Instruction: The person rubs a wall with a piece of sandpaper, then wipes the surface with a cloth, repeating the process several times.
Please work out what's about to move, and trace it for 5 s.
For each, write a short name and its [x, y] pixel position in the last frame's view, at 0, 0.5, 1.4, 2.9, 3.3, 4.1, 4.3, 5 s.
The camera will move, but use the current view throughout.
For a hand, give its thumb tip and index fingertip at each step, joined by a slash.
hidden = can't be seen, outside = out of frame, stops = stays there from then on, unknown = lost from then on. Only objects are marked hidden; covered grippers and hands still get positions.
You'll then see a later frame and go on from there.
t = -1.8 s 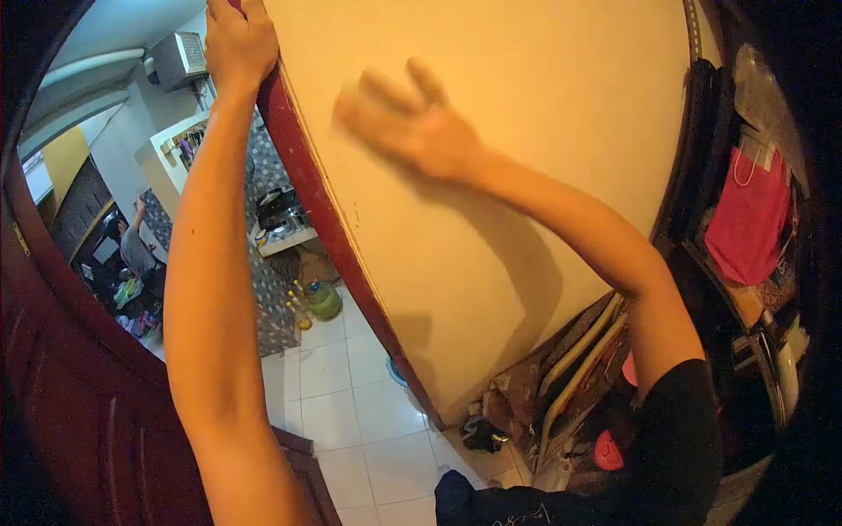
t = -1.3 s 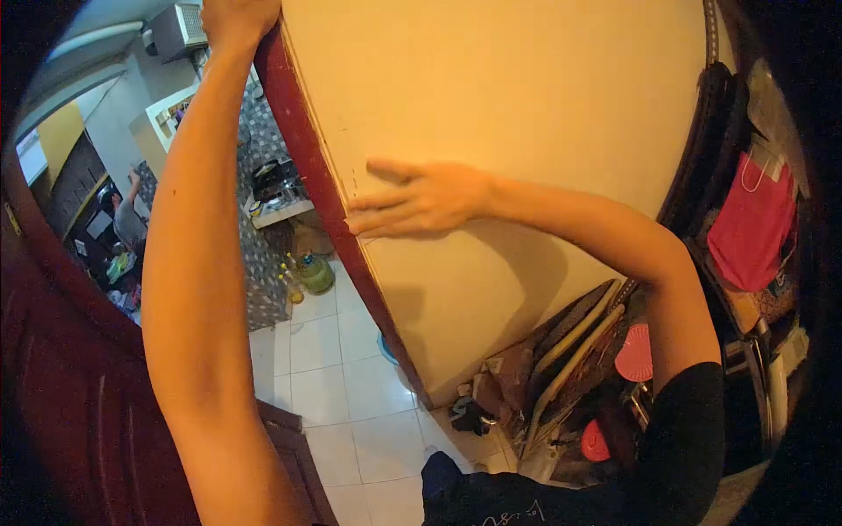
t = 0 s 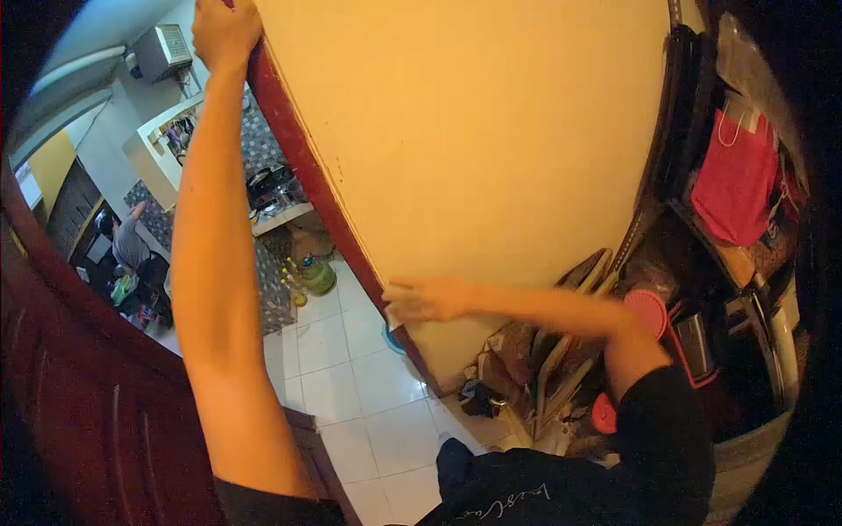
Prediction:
folded piece of sandpaper: [397, 313] [513, 401] [479, 393] [335, 56] [375, 167] [348, 44] [359, 93] [381, 161]
left hand: outside [473, 388]/[473, 382] [478, 406]/[472, 395] [386, 237]/[326, 239] [386, 234]/[329, 236] [386, 238]/[330, 239] stops
right hand: [420, 320]/[396, 319] [521, 401]/[514, 400] [482, 388]/[480, 387] [314, 101]/[322, 39] [352, 190]/[363, 138] [317, 68]/[337, 10] [335, 121]/[351, 64] [358, 184]/[364, 134]

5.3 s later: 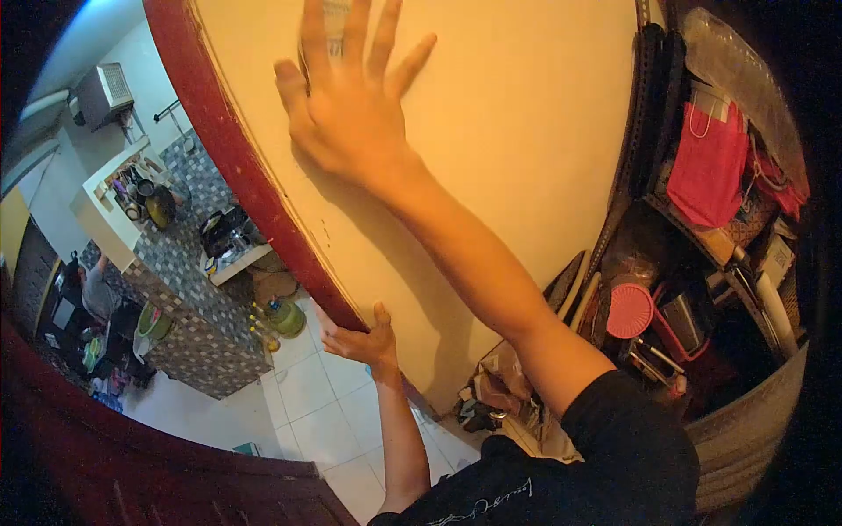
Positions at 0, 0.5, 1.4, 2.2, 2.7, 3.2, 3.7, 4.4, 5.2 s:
folded piece of sandpaper: [331, 37] [407, 106] [309, 23] [292, 84] [249, 31] [306, 161] [332, 232] [354, 252] [344, 272]
left hand: [380, 299]/[321, 311] [378, 299]/[318, 308] [377, 298]/[318, 309] [377, 296]/[317, 306] [373, 300]/[316, 309] [372, 307]/[316, 307] [380, 315]/[322, 312] [395, 337]/[327, 325] [396, 361]/[343, 339]
right hand: [280, 78]/outside [368, 137]/[391, 75] [285, 71]/outside [276, 136]/[266, 63] [222, 72]/outside [287, 209]/[279, 144] [321, 268]/[312, 218] [345, 283]/[338, 237] [339, 296]/[329, 256]

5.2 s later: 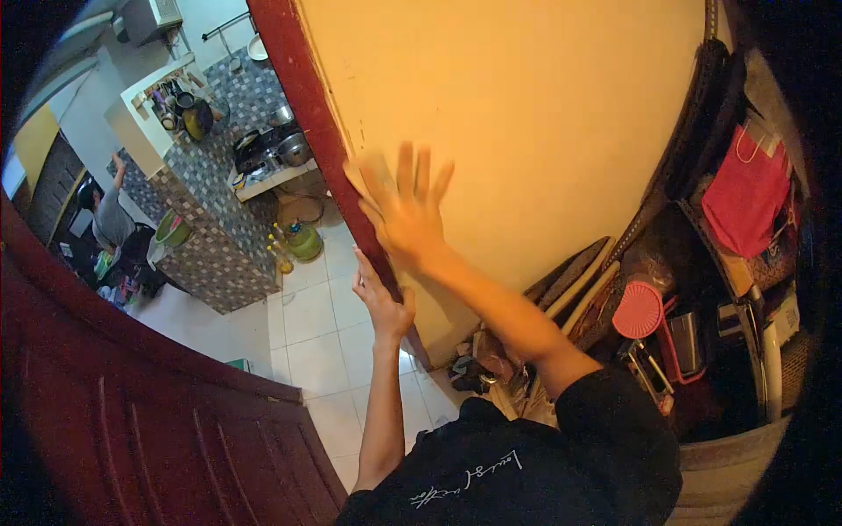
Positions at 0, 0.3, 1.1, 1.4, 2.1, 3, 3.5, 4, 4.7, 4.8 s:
folded piece of sandpaper: [374, 181] [397, 220] [434, 287] [456, 335] [464, 347] [496, 338] [513, 296] [515, 307] stops
left hand: [405, 287]/[358, 252] [403, 295]/[365, 254] [396, 299]/[368, 260] [427, 324]/[413, 311] [452, 346]/[450, 347] [482, 339]/[484, 333] [433, 153]/[392, 103] [698, 329]/[708, 301] [696, 327]/[697, 306] [694, 330]/[695, 309]
right hand: [364, 205]/[363, 163] [384, 236]/[387, 201] [427, 309]/[430, 278] [458, 347]/[462, 333] [474, 346]/[466, 352] [487, 349]/[472, 351] [518, 303]/[503, 296] [519, 312]/[513, 314] [521, 327]/[513, 327] [521, 331]/[513, 331]

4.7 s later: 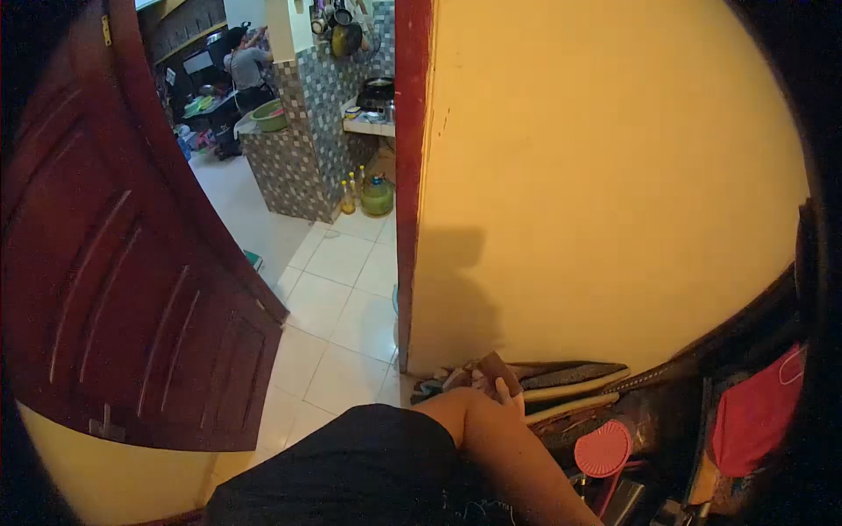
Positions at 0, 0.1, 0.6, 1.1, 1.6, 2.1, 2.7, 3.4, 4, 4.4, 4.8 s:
folded piece of sandpaper: [497, 371] [496, 371] [493, 370] [561, 350] [529, 225] [543, 110] [540, 144] [527, 189] [547, 155] [542, 165] [581, 92]
left hand: [631, 504]/[647, 487] [628, 506]/[643, 488] [628, 499]/[640, 480] [558, 324]/[572, 289] [457, 235]/[431, 196] [447, 256]/[433, 220] [447, 266]/[440, 229] stops
right hand: [491, 389]/[485, 384] [487, 393]/[483, 387] [492, 385]/[488, 378] [552, 358]/[554, 340] [521, 246]/[535, 209] [509, 132]/[550, 87] [509, 161]/[548, 122] [498, 190]/[540, 158] [510, 161]/[553, 125] [510, 169]/[548, 135] [542, 98]/[582, 58]

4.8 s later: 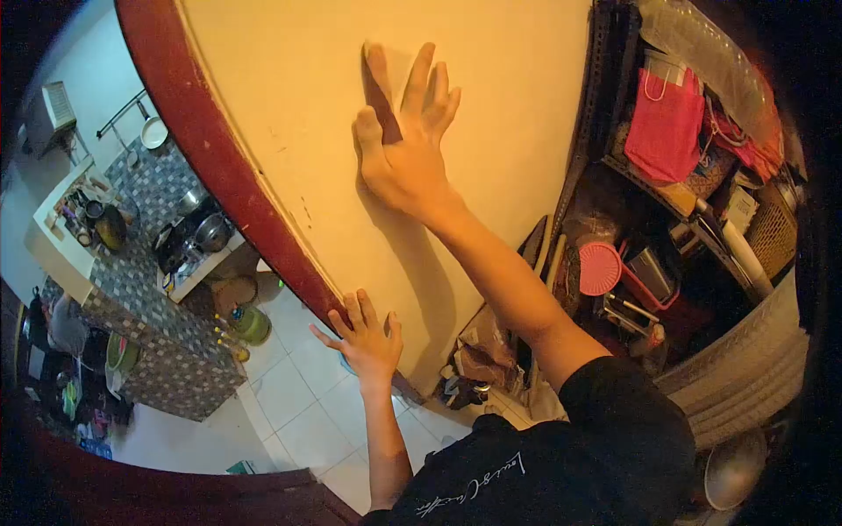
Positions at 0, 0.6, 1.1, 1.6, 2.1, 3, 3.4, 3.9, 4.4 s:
folded piece of sandpaper: [388, 85] [394, 101] [396, 81] [391, 188] [386, 191] [361, 228] [302, 85] [341, 211] [395, 290]
left hand: [391, 314]/[355, 291] [391, 314]/[354, 291] [392, 316]/[352, 291] [391, 319]/[354, 292] [391, 316]/[356, 291] [392, 319]/[354, 292] [390, 317]/[353, 290] [399, 325]/[362, 295] [388, 358]/[369, 341]
right hand: [358, 119]/[369, 55] [361, 138]/[371, 72] [363, 111]/[378, 46] [366, 213]/[371, 159] [367, 222]/[367, 169] [352, 251]/[341, 208] [283, 124]/[277, 57] [336, 234]/[315, 193] [388, 307]/[375, 277]

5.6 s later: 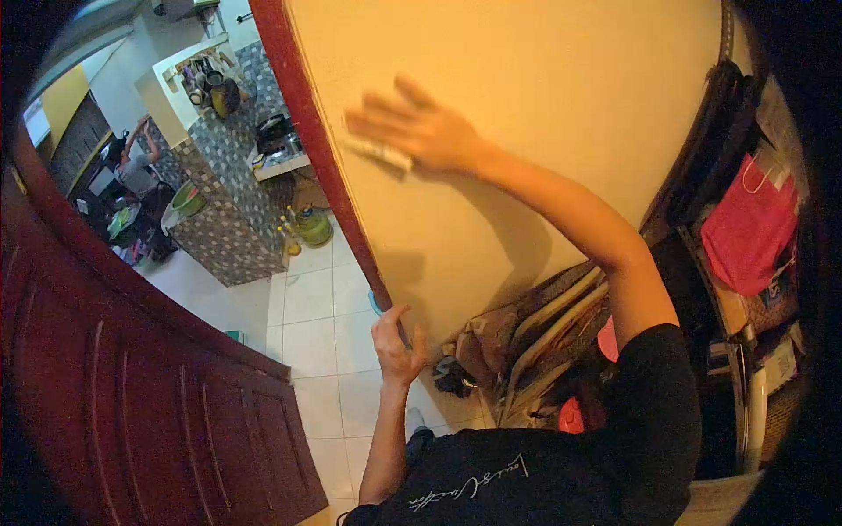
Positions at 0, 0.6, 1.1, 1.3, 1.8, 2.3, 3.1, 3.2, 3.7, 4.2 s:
folded piece of sandpaper: [382, 151] [402, 200] [409, 172] [403, 122] [400, 178] [399, 210] [397, 96] [394, 150] [392, 106] [376, 99]
left hand: [414, 325]/[403, 306] [408, 307]/[396, 283] [405, 275]/[371, 243] [406, 275]/[372, 242] [402, 279]/[370, 242] [400, 279]/[370, 243] [399, 284]/[371, 247] [399, 282]/[372, 247] [400, 280]/[370, 245] [402, 276]/[370, 242]
right hand: [399, 143]/[353, 128] [415, 197]/[372, 197] [415, 171]/[374, 165] [408, 120]/[367, 99] [410, 166]/[371, 152] [410, 208]/[373, 195] [417, 101]/[385, 71] [407, 147]/[374, 129] [404, 121]/[370, 86] [386, 119]/[351, 90]

